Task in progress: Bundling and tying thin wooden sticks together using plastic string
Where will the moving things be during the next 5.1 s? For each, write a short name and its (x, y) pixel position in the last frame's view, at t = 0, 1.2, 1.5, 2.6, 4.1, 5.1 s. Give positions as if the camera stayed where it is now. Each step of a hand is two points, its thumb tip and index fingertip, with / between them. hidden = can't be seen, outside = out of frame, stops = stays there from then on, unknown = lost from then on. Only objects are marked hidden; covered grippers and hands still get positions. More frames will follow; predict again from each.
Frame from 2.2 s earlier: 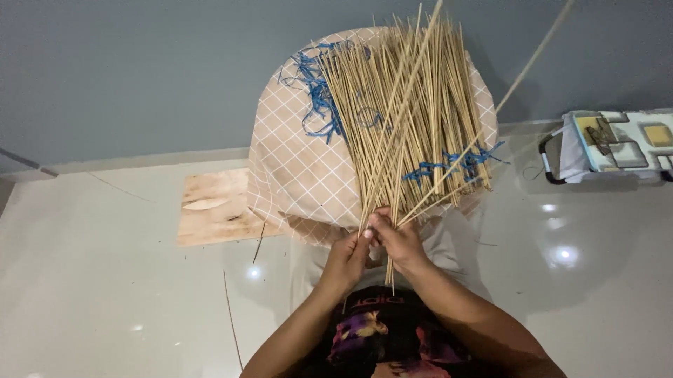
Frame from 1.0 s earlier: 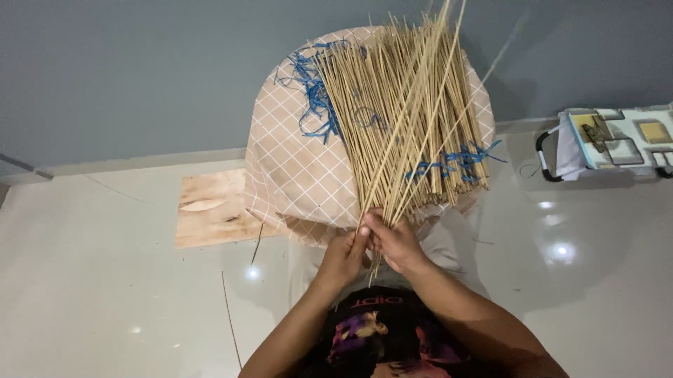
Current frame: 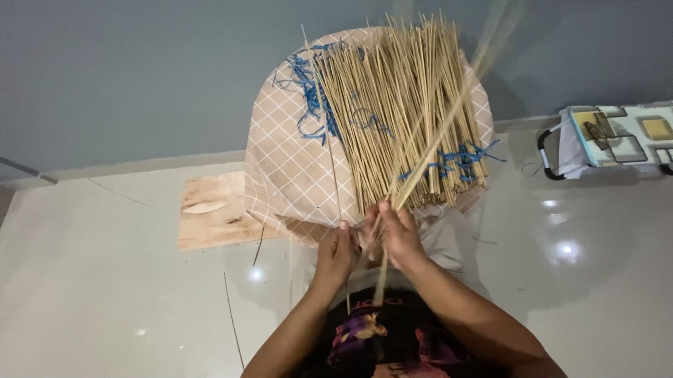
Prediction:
bundle of thin wooden sticks: (431, 152) (311, 190) (313, 143) (235, 115) (285, 122) (249, 112)
left hand: (342, 224)/(358, 249) (360, 226)/(358, 248) (349, 184)/(346, 203) (312, 181)/(311, 206) (337, 177)/(346, 179) (321, 174)/(338, 190)
right hand: (382, 198)/(366, 207) (354, 287)/(368, 307) (348, 231)/(349, 245) (383, 165)/(387, 168) (368, 191)/(365, 188) (352, 196)/(351, 192)

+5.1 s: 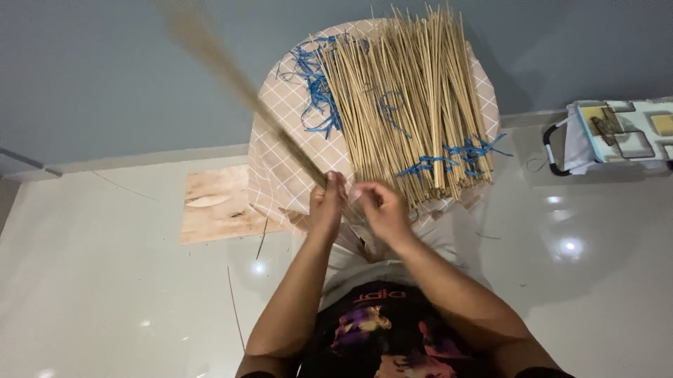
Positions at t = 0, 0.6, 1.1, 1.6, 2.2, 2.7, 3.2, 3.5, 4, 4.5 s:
bundle of thin wooden sticks: (258, 107) (303, 94) (277, 97) (263, 98) (279, 94) (281, 93) (215, 92) (341, 93) (388, 88) (369, 99)
left hand: (328, 170)/(345, 187) (338, 161)/(339, 182) (333, 160)/(349, 175) (333, 162)/(336, 186) (334, 160)/(332, 184) (362, 171)/(352, 172) (314, 155)/(336, 182) (351, 165)/(348, 183) (363, 196)/(345, 175) (358, 204)/(356, 208)
right hand: (358, 193)/(357, 189) (388, 170)/(387, 170) (358, 197)/(359, 195) (386, 171)/(389, 175) (389, 165)/(388, 163) (364, 188)/(360, 181) (346, 197)/(350, 173) (342, 197)/(361, 153) (350, 132)/(348, 168) (342, 155)/(342, 177)

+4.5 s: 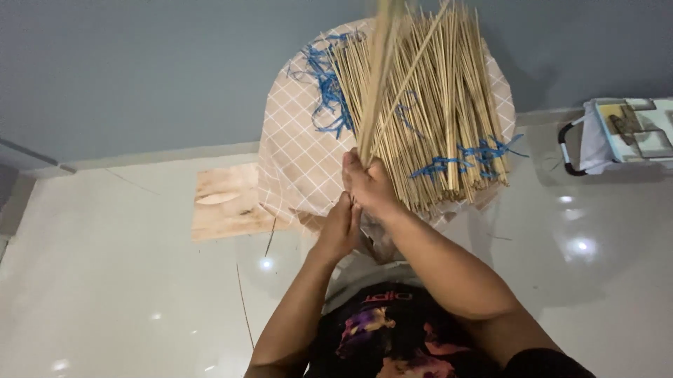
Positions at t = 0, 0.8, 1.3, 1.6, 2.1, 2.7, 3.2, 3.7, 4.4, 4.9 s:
bundle of thin wooden sticks: (374, 94) (363, 121) (233, 149) (226, 155) (212, 168) (261, 193) (294, 265) (286, 270) (318, 240) (327, 258)
blue plastic string: (404, 113) (404, 113) (404, 113) (404, 113) (404, 113) (404, 113) (404, 113) (406, 109) (407, 169) (393, 222)
left hand: (363, 202)/(361, 205) (371, 221)/(369, 185) (303, 180)/(319, 207) (304, 180)/(318, 210) (313, 190)/(329, 221) (373, 234)/(373, 224) (352, 231)/(347, 234) (335, 221)/(332, 237) (366, 215)/(359, 233) (386, 236)/(392, 205)
right hand: (347, 152)/(346, 175) (394, 202)/(387, 215) (363, 233)/(372, 250) (371, 224)/(371, 245) (363, 227)/(363, 241) (390, 240)/(380, 235) (382, 172)/(383, 178) (427, 104)/(427, 112) (413, 163)/(420, 155) (404, 223)/(412, 211)

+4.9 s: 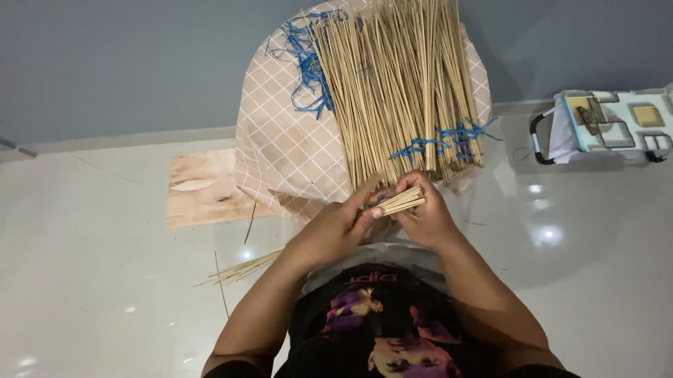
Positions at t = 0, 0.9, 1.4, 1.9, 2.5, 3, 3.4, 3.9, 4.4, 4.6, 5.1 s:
bundle of thin wooden sticks: (316, 239) (316, 241) (319, 234) (339, 231) (303, 229) (303, 227) (328, 246) (283, 233) (265, 183) (318, 109) (348, 111)
blue plastic string: (384, 200) (404, 222) (397, 214) (398, 230) (384, 212) (367, 199) (394, 223) (371, 211) (374, 220) (384, 196) (388, 186)
left hand: (376, 215)/(382, 184) (389, 237)/(389, 241) (379, 219)/(388, 214) (380, 231)/(393, 228) (366, 217)/(373, 206) (356, 201)/(359, 189) (382, 226)/(378, 224) (361, 205)/(358, 212) (359, 188)/(362, 171) (373, 220)/(372, 214) (381, 196)/(384, 183)
right hand: (392, 205)/(401, 192) (418, 203)/(407, 207) (405, 211)/(401, 217) (403, 214)/(403, 223) (413, 234)/(405, 227) (378, 227)/(370, 226) (397, 216)/(399, 220) (377, 219)/(377, 221) (375, 230)/(374, 235) (392, 201)/(389, 208) (392, 194)/(387, 197)

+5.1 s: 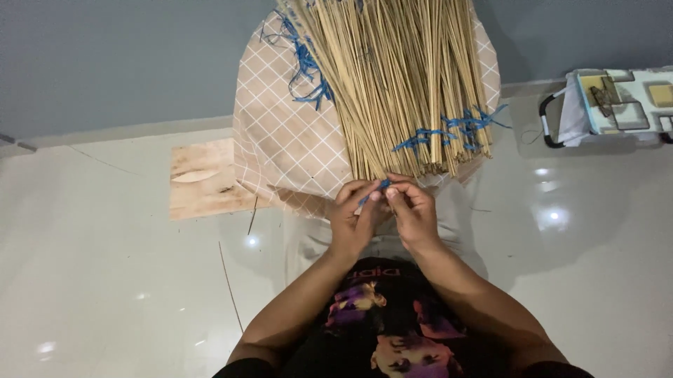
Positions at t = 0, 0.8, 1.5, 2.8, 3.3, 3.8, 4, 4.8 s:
bundle of thin wooden sticks: (342, 105) (367, 110) (364, 119) (368, 124) (370, 127) (366, 128) (363, 123) (374, 131)
blue plastic string: (383, 186) (391, 195) (382, 193) (381, 201) (385, 207) (381, 202) (379, 194) (397, 212)
left hand: (378, 194)/(381, 180) (381, 202)/(383, 180) (379, 189)/(379, 184) (380, 206)/(377, 195) (384, 209)/(388, 204) (365, 206)/(370, 182) (354, 201)/(362, 193) (373, 215)/(374, 203)
right hand: (391, 190)/(385, 193) (391, 195)/(384, 199) (391, 188)/(408, 164) (388, 202)/(384, 195) (389, 204)/(384, 198) (399, 197)/(394, 197) (414, 191)/(410, 190) (396, 224)/(396, 198)

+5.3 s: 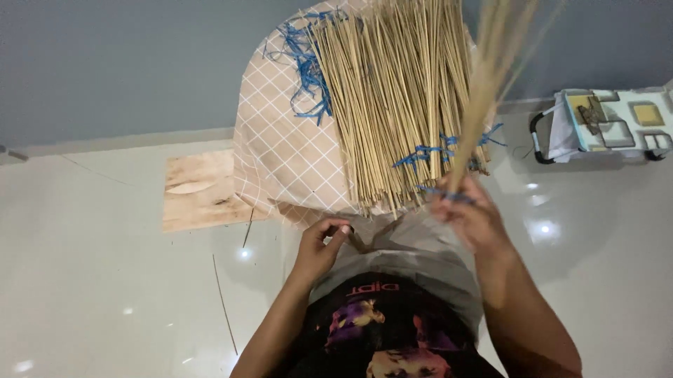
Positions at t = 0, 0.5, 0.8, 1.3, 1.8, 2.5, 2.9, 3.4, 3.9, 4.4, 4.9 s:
bundle of thin wooden sticks: (481, 100) (472, 71) (467, 80) (461, 81) stops
blue plastic string: (453, 195) (465, 163) (471, 146) (476, 132) stops
bundle of thin wooden sticks: hidden hidden hidden hidden (335, 118) (400, 111) (331, 113) (379, 123) (404, 140) (420, 122) (417, 136)
left hand: (348, 230)/(350, 223) (341, 227)/(344, 223) (336, 230)/(340, 226) (340, 158)/(332, 163) (343, 146)/(340, 148) (375, 195)/(380, 199) (339, 196)/(348, 195) (351, 206)/(361, 203) (349, 203)/(361, 204) (356, 207)/(364, 228) (366, 210)/(367, 240)
right hand: (445, 200)/(442, 181) (475, 116)/(479, 104) (470, 120)/(479, 114) (478, 131)/(478, 125) (458, 186)/(454, 178) (376, 184)/(369, 200) (413, 168)/(388, 168) (400, 178)/(391, 180) (398, 181)/(388, 181) (377, 189)/(370, 195) (369, 200)/(366, 198)

